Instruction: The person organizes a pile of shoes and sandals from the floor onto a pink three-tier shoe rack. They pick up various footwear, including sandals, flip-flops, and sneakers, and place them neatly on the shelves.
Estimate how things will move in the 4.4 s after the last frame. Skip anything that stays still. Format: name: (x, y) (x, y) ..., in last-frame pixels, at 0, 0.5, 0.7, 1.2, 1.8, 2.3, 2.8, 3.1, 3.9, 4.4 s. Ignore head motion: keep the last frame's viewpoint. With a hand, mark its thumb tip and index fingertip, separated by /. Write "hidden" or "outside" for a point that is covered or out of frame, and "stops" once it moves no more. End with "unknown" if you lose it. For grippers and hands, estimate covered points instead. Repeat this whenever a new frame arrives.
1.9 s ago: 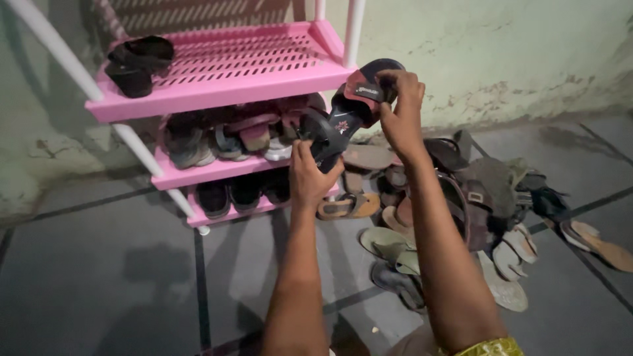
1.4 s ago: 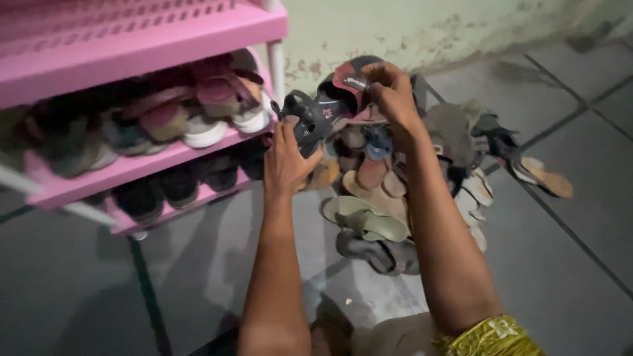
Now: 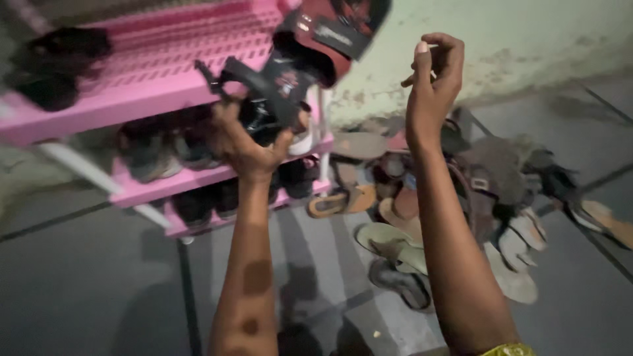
black heeled sandal with red strap: (292, 71) (162, 57) (178, 68) (126, 45) (123, 45) (108, 45) (142, 67) stops
left hand: (292, 127)/(235, 98) (205, 120)/(148, 110) (204, 123)/(167, 104) (160, 66)/(93, 29) (166, 65)/(92, 43) (152, 63)/(83, 36) (245, 102)/(193, 89) (345, 142)/(357, 112) (343, 206)/(350, 193) (333, 214)/(338, 201)
right hand: (425, 47)/(424, 40) (312, 81)/(318, 56) (308, 85)/(312, 61) (301, 97)/(300, 72) (312, 106)/(306, 77) (303, 112)/(300, 83) (294, 119)/(285, 77) (378, 134)/(380, 95) (415, 217)/(420, 197) (395, 202)/(393, 190)

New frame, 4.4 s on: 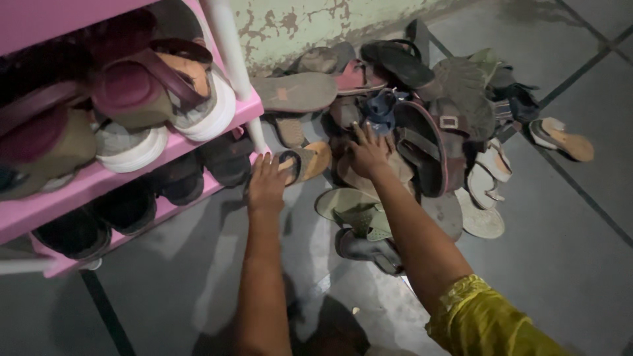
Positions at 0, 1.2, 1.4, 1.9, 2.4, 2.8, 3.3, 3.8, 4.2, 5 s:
brown buckled sandal: (346, 115) (345, 119) (338, 122) (317, 160) (317, 158) (308, 145) (332, 87) outside hidden outside
left hand: (278, 189)/(282, 172) (273, 184)/(274, 174) (280, 182)/(278, 166) (286, 177)/(281, 161) (295, 186)/(284, 158) (311, 177)/(276, 123) (344, 128)/(297, 57) (331, 48)/outside unknown
right hand: (353, 159)/(349, 143) (341, 150)/(353, 123) (330, 148)/(332, 137) (326, 138)/(337, 123) (315, 168)/(319, 162) (313, 107)/(315, 117) (332, 16)/(335, 41) unknown

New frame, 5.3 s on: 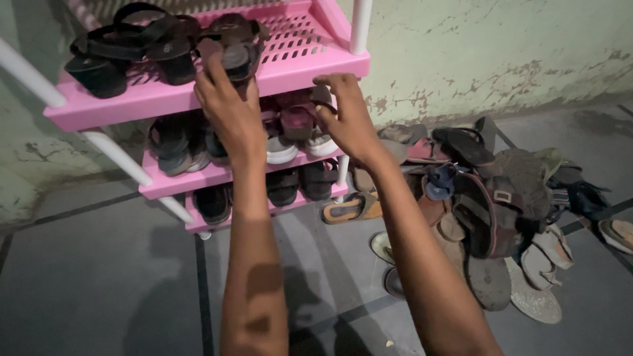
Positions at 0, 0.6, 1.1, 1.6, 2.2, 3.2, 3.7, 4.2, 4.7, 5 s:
brown buckled sandal: (233, 46) (229, 35) (230, 34) (232, 48) stops
gray flip-flop with pink edge: (476, 212) (476, 212) (476, 212) (476, 212) (476, 212) (476, 212) (461, 199) (464, 197) (423, 165) (398, 180)
left hand: (253, 83)/(218, 56) (249, 65)/(203, 40) (246, 61)/(224, 37) (268, 77)/(218, 57) (366, 158)/(364, 118) (363, 211)/(370, 195) (362, 211)/(371, 195) (367, 206)/(368, 194) (408, 196)/(387, 160) (383, 182)/(373, 168)
right hand: (321, 112)/(317, 81) (326, 116)/(326, 88) (329, 120)/(322, 99) (337, 130)/(335, 108) (414, 184)/(417, 162) (474, 216)/(485, 198) (468, 226)/(482, 218) (472, 228)/(473, 229) (433, 206)/(432, 200) (417, 217)/(418, 217)

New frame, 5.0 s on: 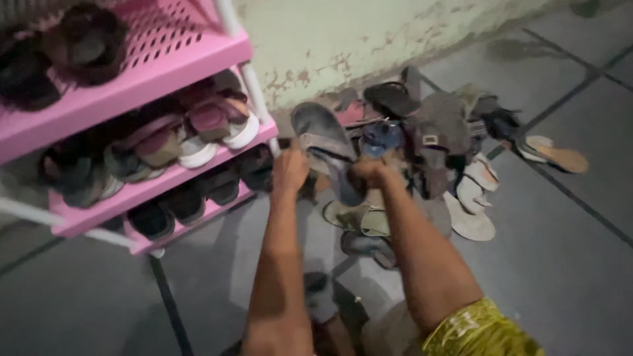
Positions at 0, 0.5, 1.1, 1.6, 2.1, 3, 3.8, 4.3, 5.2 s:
gray flip-flop with pink edge: (327, 150) (288, 172) (229, 134) (191, 127) (187, 121) (168, 120) (172, 109) (177, 98) (185, 102)
left hand: (309, 156)/(298, 144) (277, 160)/(254, 141) (266, 153)/(235, 131) (237, 151)/(208, 130) (226, 144)/(198, 119) (178, 139)/(173, 125) (189, 114)/(167, 107) (196, 105)/(166, 106) (269, 120)/(252, 117)
right hand: (354, 182)/(356, 182) (311, 170)/(320, 170) (273, 138)/(272, 137) (237, 115)/(243, 103) (230, 134)/(239, 107) (246, 163)/(245, 160) (269, 157)/(266, 153) (264, 163)/(265, 149) (316, 151)/(320, 139)

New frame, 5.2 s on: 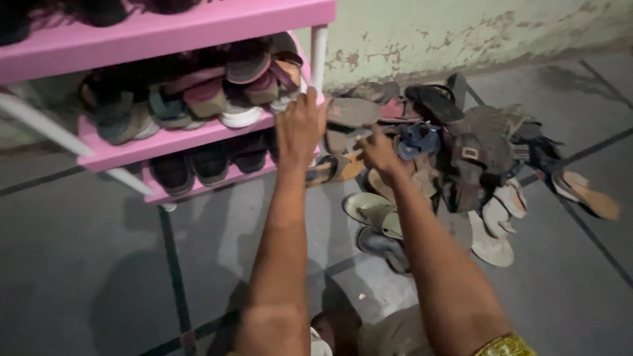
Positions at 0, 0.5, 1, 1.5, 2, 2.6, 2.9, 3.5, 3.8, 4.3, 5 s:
brown buckled sandal: (170, 5) (170, 5) (170, 5) (170, 5) (170, 5) (170, 5) (170, 5) (170, 5) (170, 5) (170, 5) outside
brown buckled sandal: (467, 171) (467, 171) (467, 171) (465, 166) (436, 165) (431, 105) (436, 75) (361, 5) outside outside outside
left hand: (328, 101)/(312, 96) (374, 148)/(378, 139) (370, 162)/(373, 150) (363, 169)/(369, 154) (384, 170)/(385, 134) (407, 156)/(403, 110) (413, 119)/(412, 81) (356, 35)/(333, 5) (241, 6)/outside (282, 28)/outside outside
right hand: (360, 140)/(364, 129) (445, 159)/(453, 148) (441, 185)/(454, 174) (448, 201)/(480, 187) (427, 159)/(423, 168) (402, 114)/(445, 122) (413, 84)/(453, 81) outside outside (292, 51)/(299, 15) (265, 52)/outside

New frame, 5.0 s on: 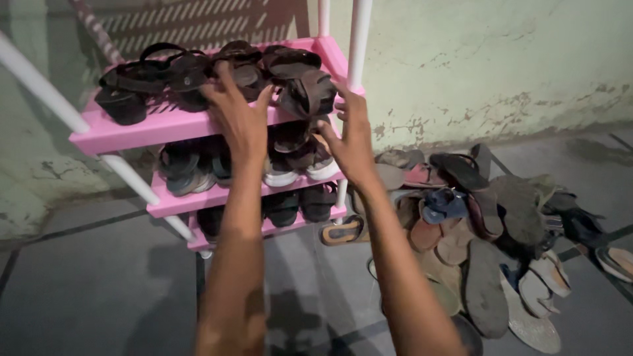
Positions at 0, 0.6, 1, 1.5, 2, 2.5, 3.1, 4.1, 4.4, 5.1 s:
brown buckled sandal: (240, 69) (260, 74) (261, 74) (258, 74) (260, 74) (262, 77) stops
left hand: (272, 89)/(227, 69) (275, 93)/(255, 88) (271, 94)/(250, 88) (278, 106)/(246, 82) (274, 101)/(248, 76) (277, 105)/(230, 66) (270, 112)/(244, 87) (379, 209)/(363, 190) (395, 235)/(384, 221) (418, 256)/(419, 230)
right hand: (322, 126)/(336, 84) (305, 124)/(314, 94) (312, 118)/(315, 86) (305, 98)/(316, 64) (308, 96)/(324, 68) (311, 100)/(325, 66) (328, 147)/(330, 99) (427, 244)/(425, 231) (430, 238)/(430, 232) (446, 263)/(447, 246)

